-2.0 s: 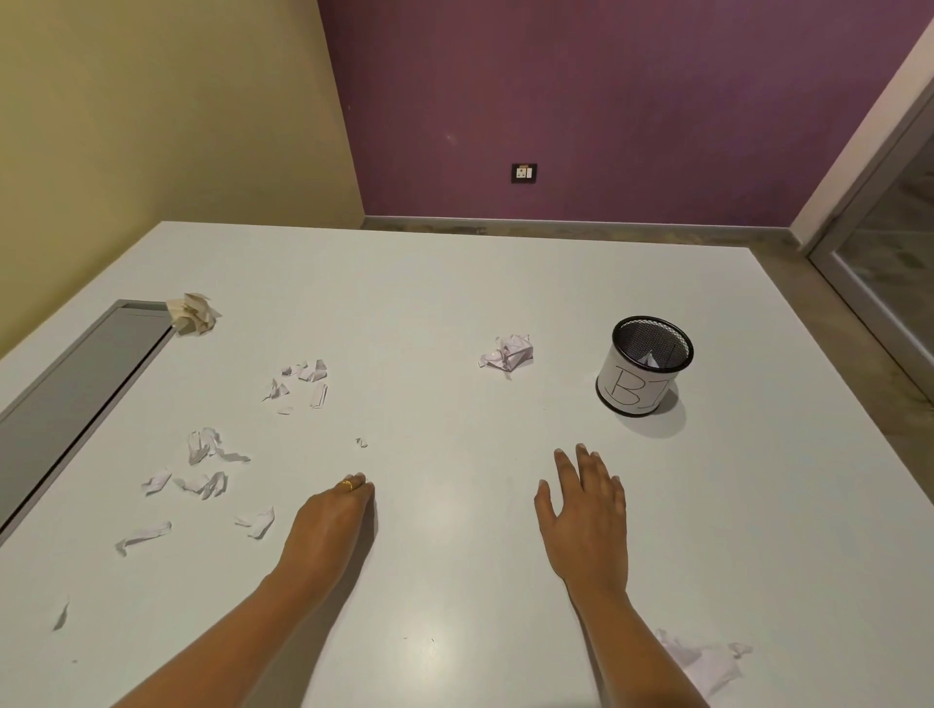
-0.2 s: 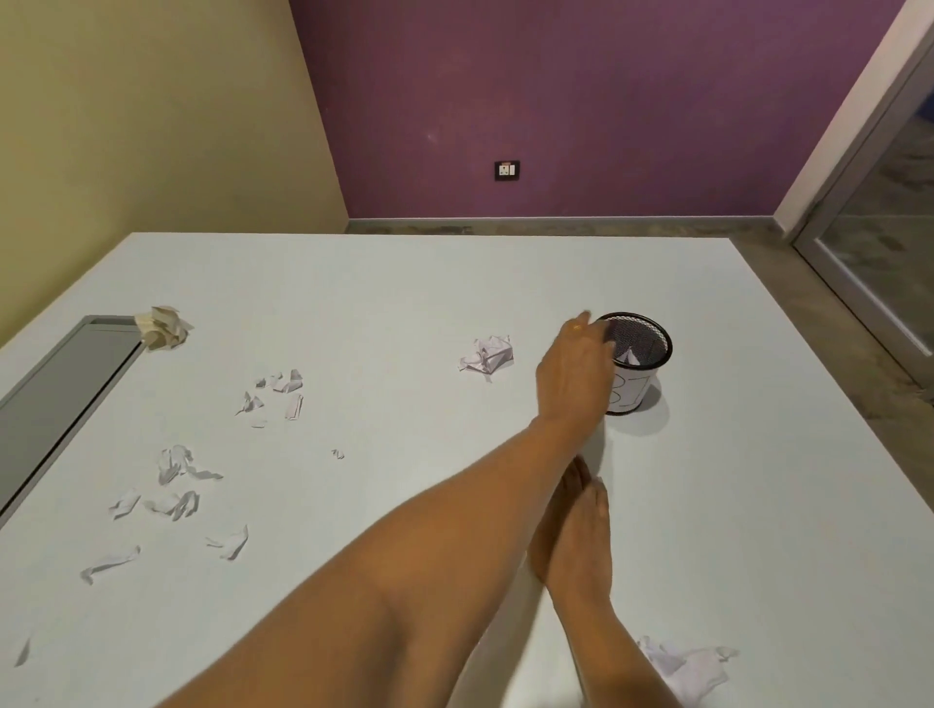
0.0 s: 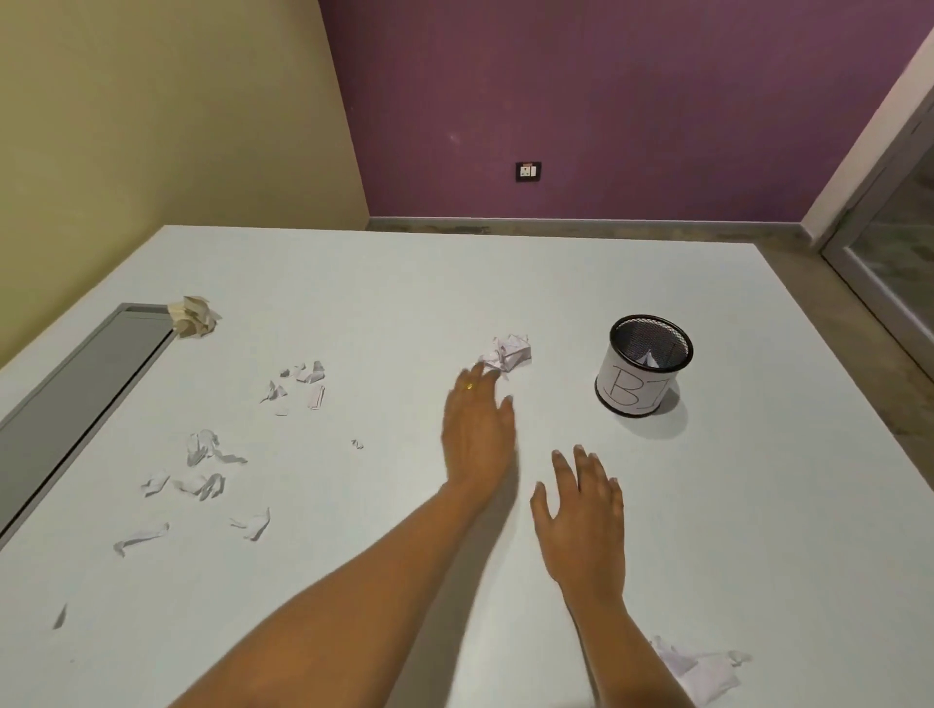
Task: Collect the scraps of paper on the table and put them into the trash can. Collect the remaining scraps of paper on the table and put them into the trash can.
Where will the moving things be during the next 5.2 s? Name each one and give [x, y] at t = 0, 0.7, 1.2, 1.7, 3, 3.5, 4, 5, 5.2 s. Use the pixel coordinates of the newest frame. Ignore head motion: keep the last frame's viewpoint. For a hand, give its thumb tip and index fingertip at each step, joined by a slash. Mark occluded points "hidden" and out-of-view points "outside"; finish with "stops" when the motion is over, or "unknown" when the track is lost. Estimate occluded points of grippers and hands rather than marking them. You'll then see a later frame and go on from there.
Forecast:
left hand: [500, 395]/[494, 368] [304, 514]/[237, 501] [362, 470]/[320, 438] [366, 458]/[374, 442] [546, 367]/[563, 358] [641, 342]/[662, 353] [627, 365]/[632, 337] [94, 685]/[102, 640] [41, 699]/[21, 665]
right hand: [544, 488]/[562, 456] [544, 494]/[562, 463] [542, 491]/[560, 460] [544, 490]/[559, 458] [539, 488]/[559, 457] [550, 484]/[569, 446] [555, 488]/[566, 457] [409, 541]/[433, 498] [290, 575]/[311, 523]

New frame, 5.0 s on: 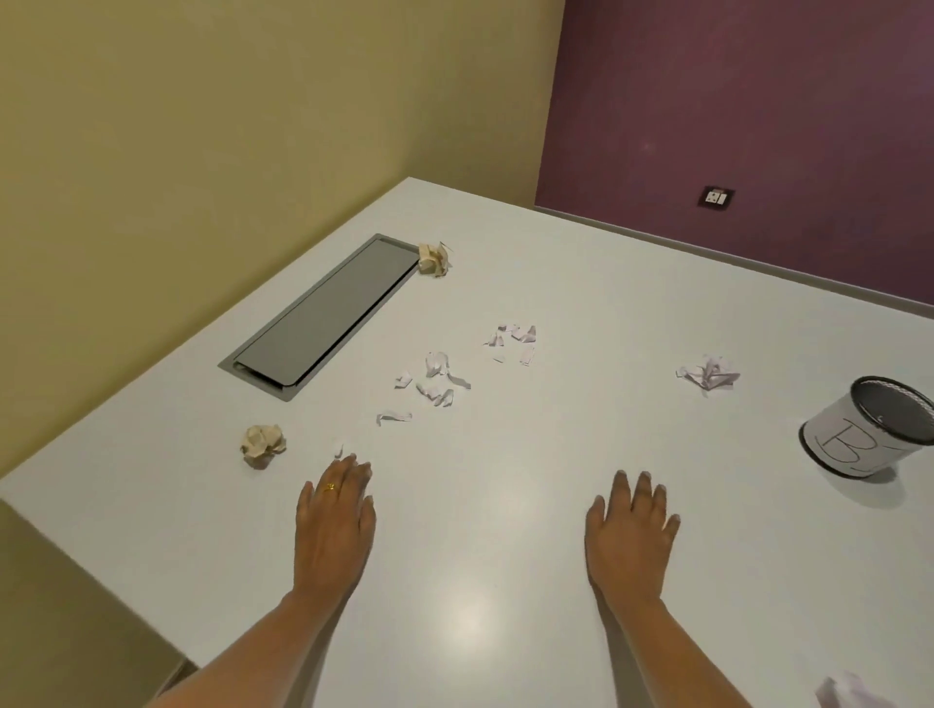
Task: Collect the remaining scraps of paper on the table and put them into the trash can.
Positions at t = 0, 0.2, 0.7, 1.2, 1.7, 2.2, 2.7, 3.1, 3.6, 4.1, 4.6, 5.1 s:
small crumpled white paper scrap: [403, 381] [403, 381] [403, 381] [403, 381] hidden hidden hidden [603, 394] [873, 381] hidden hidden hidden
left hand: [359, 506]/[365, 478] [327, 499]/[315, 472] [321, 487]/[300, 468] [321, 477]/[303, 472] [398, 391]/[405, 364] [381, 393]/[383, 397] [420, 395]/[419, 405] [597, 393]/[607, 398] [856, 383]/[872, 386] [880, 389]/[882, 371] [669, 385]/[684, 380] [424, 354]/[431, 347]
right hand: [601, 501]/[625, 474] [507, 487]/[522, 454] [352, 447]/[372, 404] [364, 460]/[352, 435] [452, 457]/[440, 455] [485, 459]/[484, 467] [572, 482]/[566, 489] [726, 494]/[710, 497] [933, 409]/[910, 399] [925, 407]/[895, 395] [788, 431]/[765, 422] [506, 424]/[497, 414]

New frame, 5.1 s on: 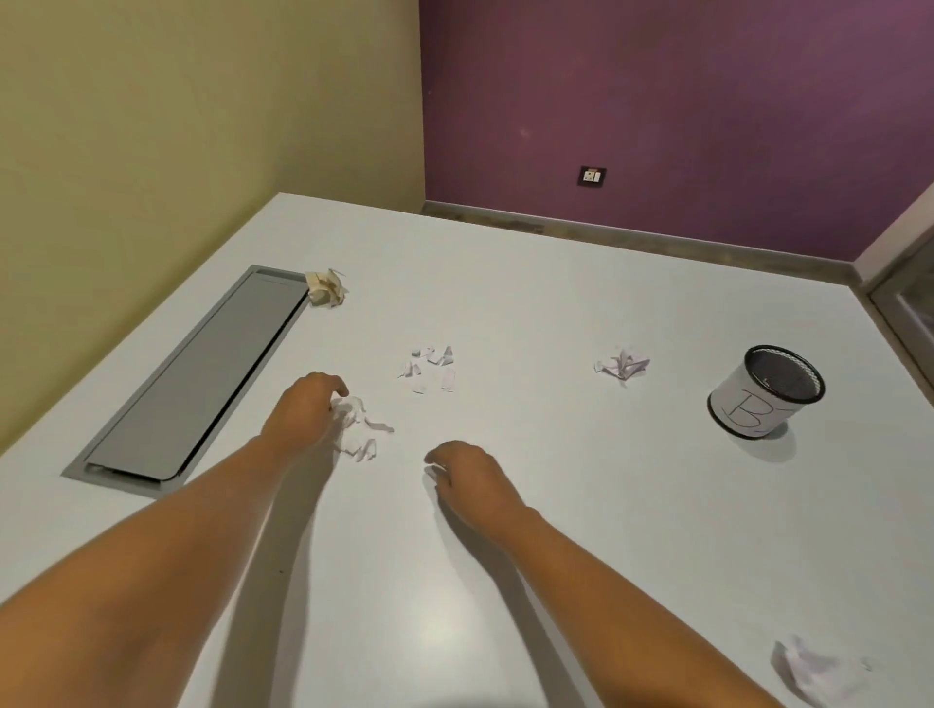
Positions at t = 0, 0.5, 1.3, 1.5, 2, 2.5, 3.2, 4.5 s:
twisted white paper scrap: [358, 448] [357, 457] [357, 471] [392, 474] [487, 483] [592, 492] hidden hidden
curled white paper scrap: [349, 410] [346, 405] [341, 434] [336, 441] [360, 459] [529, 438] [763, 362] hidden
left hand: [334, 404]/[340, 393] [345, 419]/[359, 382] [333, 429]/[337, 427] [329, 443]/[332, 441] [334, 464]/[338, 460] [541, 451]/[515, 445] [746, 355]/[751, 353] [497, 435]/[511, 420]
right hand: [439, 466]/[428, 455] [354, 475]/[338, 435] [387, 488]/[363, 493] [397, 490]/[378, 494] [480, 501]/[472, 515] [629, 494]/[606, 500] [820, 373]/[799, 369] [657, 441]/[641, 436]

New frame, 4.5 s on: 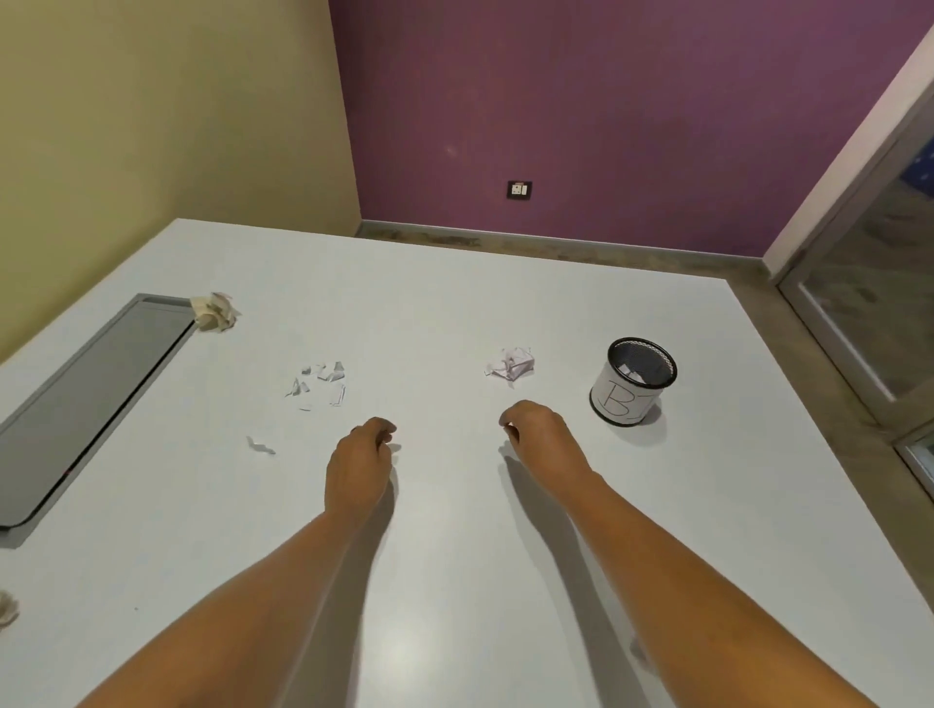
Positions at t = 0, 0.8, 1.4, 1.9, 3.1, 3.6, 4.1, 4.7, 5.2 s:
short wavy white paper strip: [260, 445] [260, 445] [260, 445] [262, 464] [633, 347] hidden hidden hidden hidden
bunch of white paper scraps: [334, 381] [334, 381] [334, 381] [334, 381] [334, 381] [334, 381] [334, 381] [327, 384] [342, 413]
left hand: [372, 445]/[390, 430] [217, 455]/[197, 435] [227, 449]/[210, 426] [227, 449]/[211, 428] [316, 458]/[291, 435] stops
right hand: [524, 436]/[513, 433] [277, 461]/[273, 446] [265, 440]/[285, 400] [294, 455]/[285, 465] [637, 360]/[642, 364] [601, 353]/[594, 341] [394, 379]/[382, 371] [340, 411]/[322, 380] [371, 421]/[360, 427]

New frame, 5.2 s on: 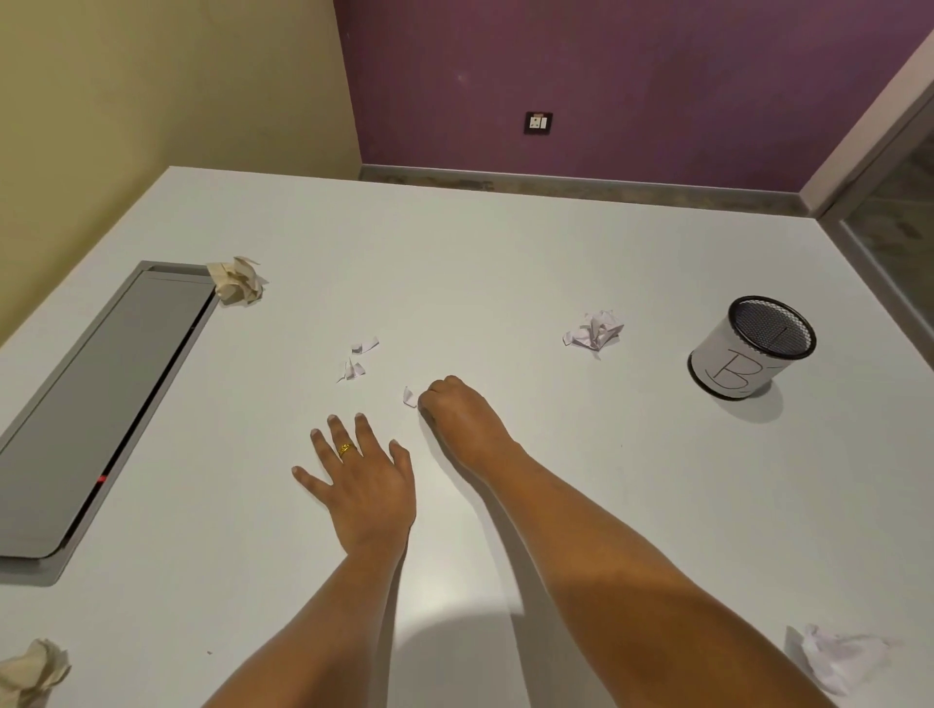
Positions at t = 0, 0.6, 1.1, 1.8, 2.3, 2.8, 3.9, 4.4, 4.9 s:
bunch of white paper scraps: [412, 397] [563, 360] hidden hidden hidden hidden hidden hidden hidden
left hand: [390, 448]/[356, 421] [406, 458]/[376, 431] [447, 458]/[423, 427] [436, 459]/[415, 433] [345, 441]/[315, 420] [346, 438]/[315, 420] [345, 438]/[314, 421] [346, 437]/[315, 419] [379, 465]/[353, 437]
right hand: [449, 407]/[434, 412] [593, 372]/[579, 371] [766, 335]/[744, 329] [733, 332]/[724, 328] [472, 387]/[465, 376] [355, 394]/[353, 354] [378, 399]/[365, 412] [415, 404]/[402, 411] [527, 420]/[523, 423]

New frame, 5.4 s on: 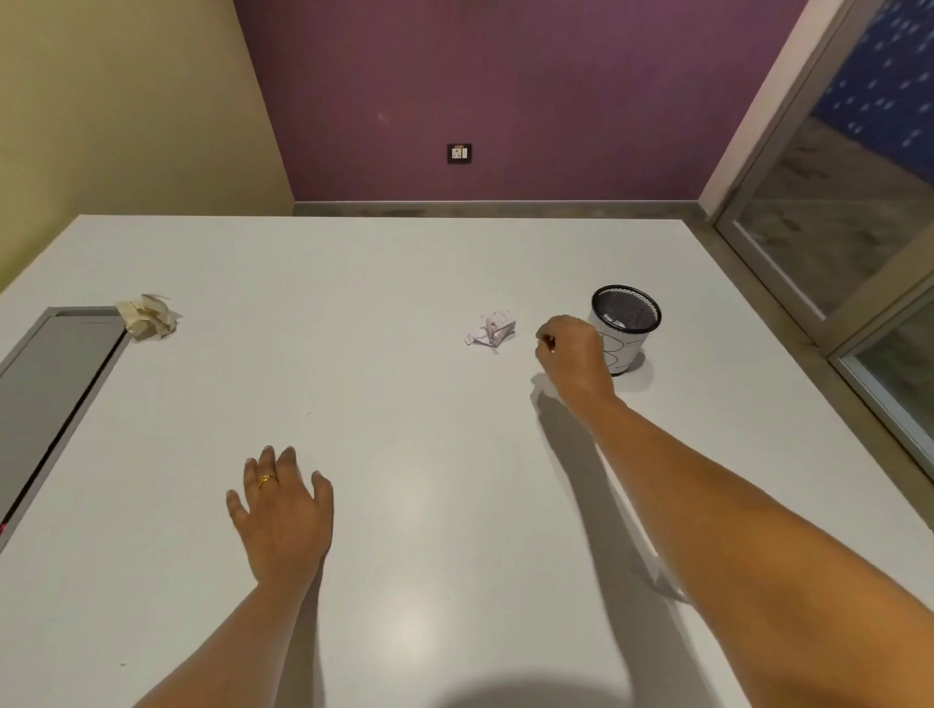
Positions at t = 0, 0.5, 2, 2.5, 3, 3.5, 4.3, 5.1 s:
large crumpled white paper: [689, 570] [689, 570] [689, 570] [689, 570] [689, 570] [689, 570] [687, 561] [671, 531]
left hand: [313, 486]/[284, 464] [319, 479]/[287, 462] [314, 483]/[285, 462] [314, 479]/[285, 463] [314, 484]/[285, 467] [463, 504]/[450, 472] [521, 531]/[497, 490] [513, 523]/[494, 495]
right hand: [554, 341]/[542, 340] [620, 306]/[609, 310] [339, 430]/[329, 440] [406, 429]/[406, 440] [595, 333]/[580, 326] [650, 328]/[629, 308] [662, 539]/[654, 535] [645, 521]/[625, 496]

